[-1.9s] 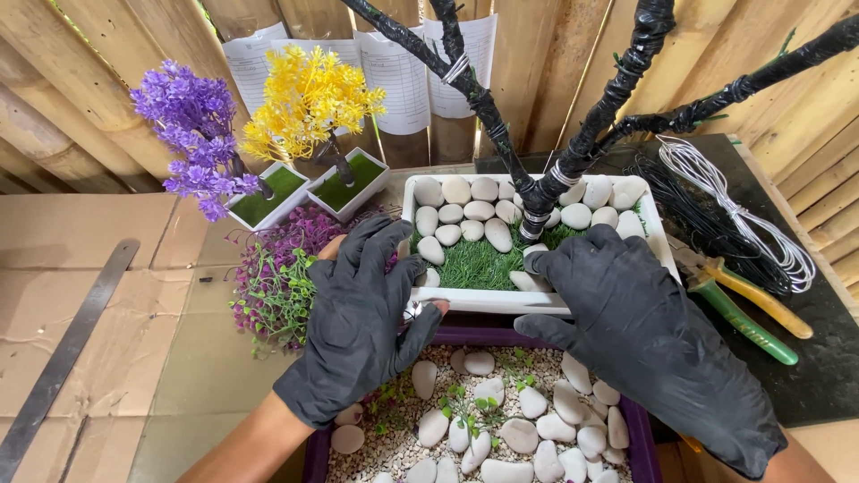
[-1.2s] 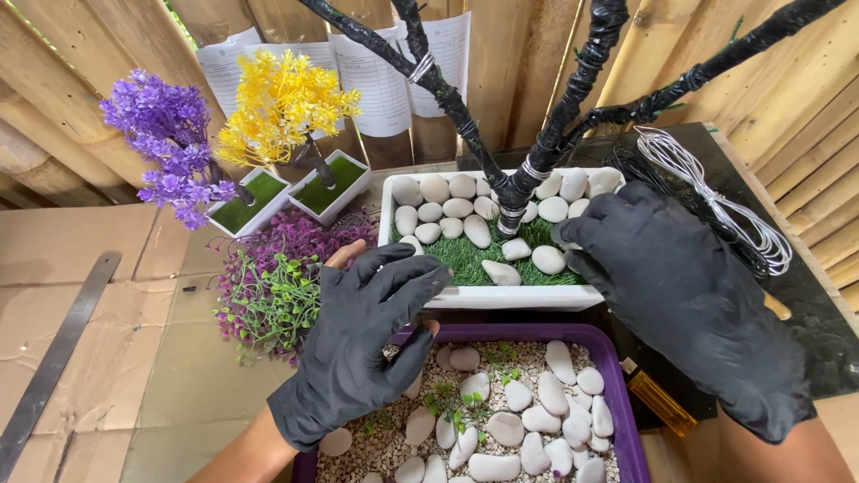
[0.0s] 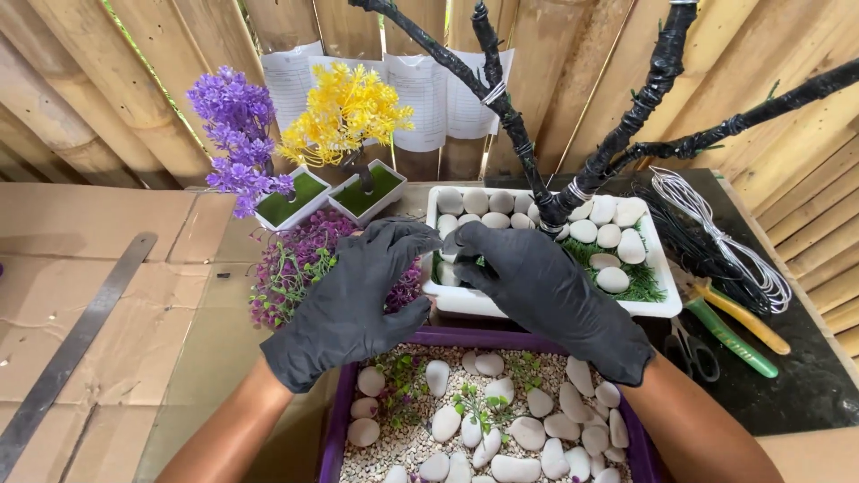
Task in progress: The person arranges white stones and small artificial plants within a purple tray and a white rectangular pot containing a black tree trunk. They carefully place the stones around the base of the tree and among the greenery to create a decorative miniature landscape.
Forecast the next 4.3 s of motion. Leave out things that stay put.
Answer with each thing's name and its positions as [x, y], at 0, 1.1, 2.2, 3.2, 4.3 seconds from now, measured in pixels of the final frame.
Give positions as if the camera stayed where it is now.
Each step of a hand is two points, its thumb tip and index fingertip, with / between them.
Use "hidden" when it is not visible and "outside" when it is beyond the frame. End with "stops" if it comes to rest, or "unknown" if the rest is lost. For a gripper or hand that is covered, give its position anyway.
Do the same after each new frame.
small white stone: hidden [498, 278] [476, 269] [490, 281] [486, 281]
left hand: [427, 302]/[444, 244] [461, 298]/[460, 275] [455, 305]/[450, 258] [458, 310]/[457, 265] [468, 314]/[486, 271]
right hand: [459, 268]/[458, 250] [504, 293]/[509, 277] [494, 314]/[468, 257] [493, 321]/[493, 278] [486, 328]/[494, 292]

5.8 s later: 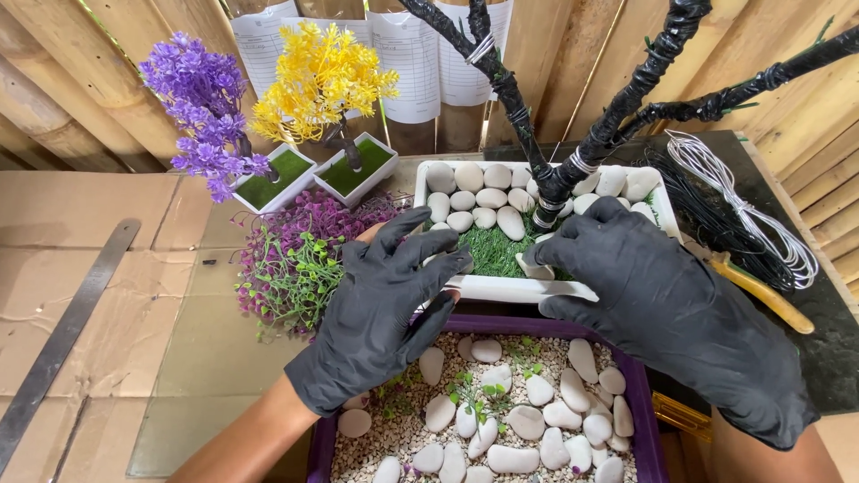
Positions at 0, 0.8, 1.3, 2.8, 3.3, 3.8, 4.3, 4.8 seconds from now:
elongated white stone: [534, 267] [536, 266] [536, 266] hidden hidden hidden [507, 244] [504, 256]
left hand: [452, 294]/[467, 253] [454, 300]/[467, 253] [459, 296]/[448, 236] [456, 298]/[451, 245] [453, 297]/[453, 248] [445, 280]/[472, 246] [453, 297]/[469, 255] [455, 306]/[468, 254]
right hand: [547, 301]/[531, 270] [602, 268]/[517, 248] [574, 258]/[545, 245] [473, 244]/[479, 243] [512, 256]/[462, 250] [544, 269]/[508, 258] [517, 245]/[528, 240] [523, 251]/[499, 239]

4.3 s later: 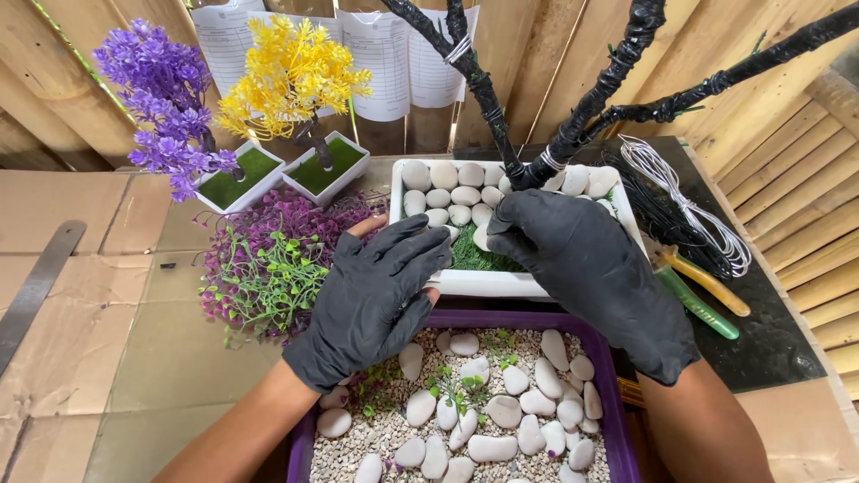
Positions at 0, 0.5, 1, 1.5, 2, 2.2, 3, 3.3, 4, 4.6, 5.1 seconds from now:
elongated white stone: [485, 237] [483, 249] [484, 253] [480, 250] [465, 251] stops
round white stone: [593, 249] [593, 249] [593, 249] [593, 249] [593, 249] [593, 249] [593, 249] [593, 249] [571, 255] [558, 250] [558, 250]
left hand: [436, 289]/[450, 248] [440, 297]/[450, 247] [443, 302]/[448, 249] [446, 303]/[447, 250] [445, 303]/[447, 248] [445, 303]/[451, 244] [446, 302]/[449, 246] [449, 305]/[455, 245] [449, 304]/[451, 249] [441, 297]/[436, 241] [451, 317]/[451, 251]
right hand: [495, 237]/[506, 232] [501, 243]/[477, 232] [491, 253]/[489, 237] [489, 241]/[465, 227] [480, 250]/[480, 252] [492, 254]/[460, 241] [513, 247]/[475, 227] [606, 203]/[608, 202] [567, 251]/[575, 251] [554, 366]/[526, 331] [507, 355]/[535, 378]

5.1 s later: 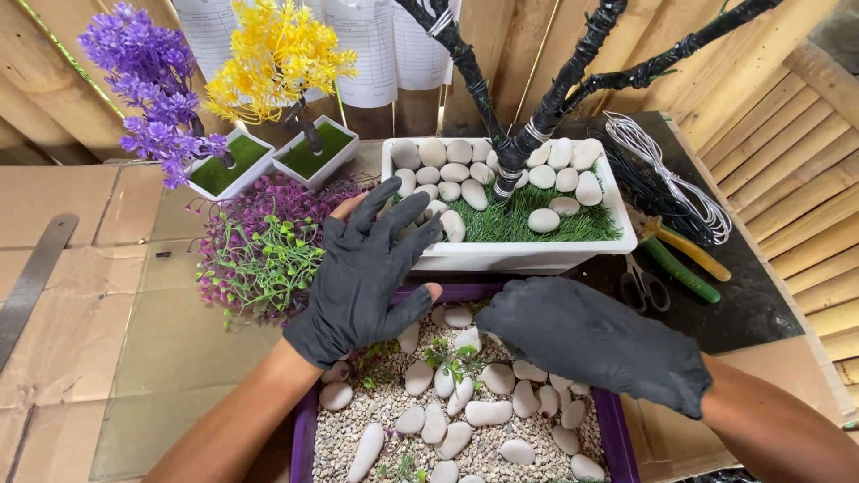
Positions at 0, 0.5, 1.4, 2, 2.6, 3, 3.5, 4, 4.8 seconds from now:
tapered white stone: hidden [466, 213] [460, 211] [464, 212] [525, 229] stops
left hand: [442, 286]/[440, 224] [437, 283]/[433, 219] [436, 284]/[430, 221] [436, 283]/[430, 222] [418, 275]/[417, 208] [420, 272]/[418, 208] [415, 261]/[406, 208] stops
right hand: [497, 323]/[524, 343] [473, 211]/[483, 213] [473, 211]/[487, 210] [475, 217]/[486, 205] [477, 297]/[454, 278] [443, 321]/[432, 319] [479, 212]/[484, 206] [469, 215]/[467, 203] [484, 207]/[475, 216]

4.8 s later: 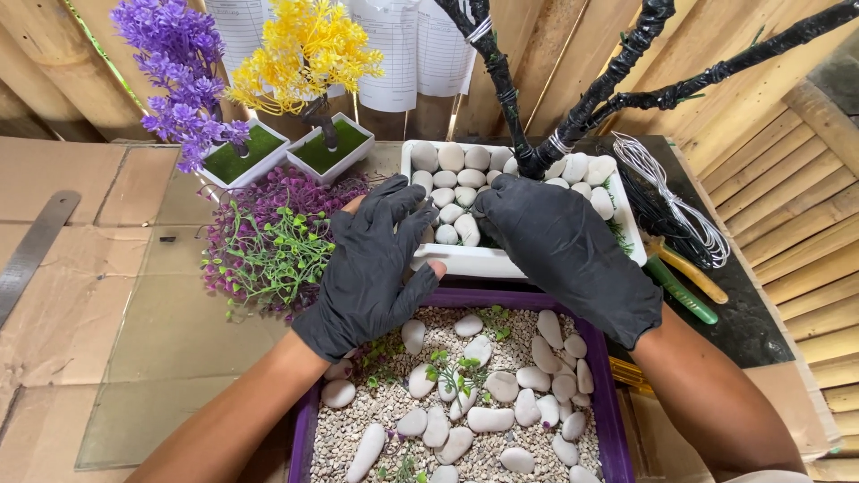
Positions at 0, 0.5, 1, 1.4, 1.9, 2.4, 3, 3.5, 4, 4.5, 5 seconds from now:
round white stone: hidden hidden hidden hidden hidden [576, 223] [567, 221] [596, 217] [626, 214] [634, 226] [623, 225]
left hand: [439, 264]/[430, 210] [441, 267]/[432, 209] [449, 273]/[450, 209] [453, 280]/[460, 226] stops
right hand: [502, 214]/[493, 221] [509, 216]/[501, 230] [518, 222]/[470, 214] [567, 224]/[557, 230] [578, 246]/[526, 251] [569, 224]/[554, 214] [554, 229]/[569, 222] [599, 196]/[608, 200] [608, 221]/[612, 208] [612, 227]/[632, 233] [613, 234]/[617, 227]

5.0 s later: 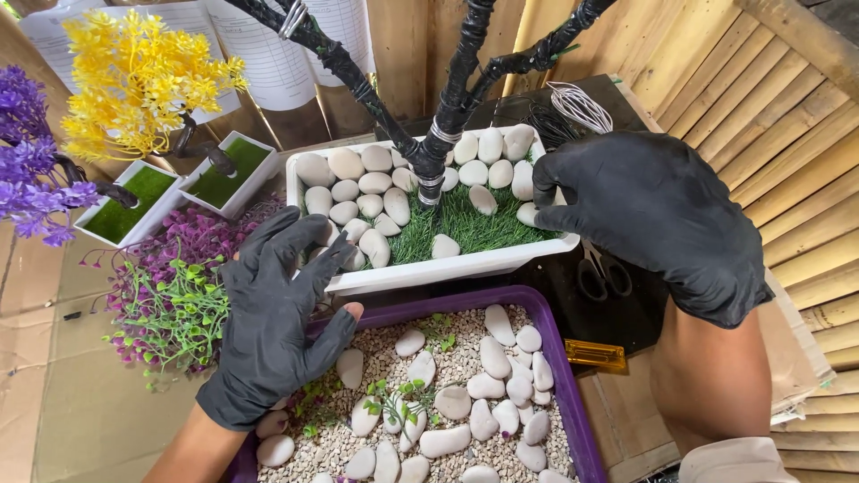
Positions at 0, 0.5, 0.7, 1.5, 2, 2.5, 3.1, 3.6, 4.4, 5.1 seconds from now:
flat beige stone: [483, 200] [483, 200] [483, 200] [514, 221] [532, 234] [531, 234] hidden hidden hidden hidden
right hand: [531, 218]/[538, 206] [527, 211]/[543, 212] [537, 202]/[543, 218] [495, 213]/[495, 206] [562, 221]/[503, 228] [567, 221]/[506, 228] [539, 225]/[514, 231] [539, 222]/[550, 244] [448, 264]/[446, 272] [431, 295]/[409, 264]

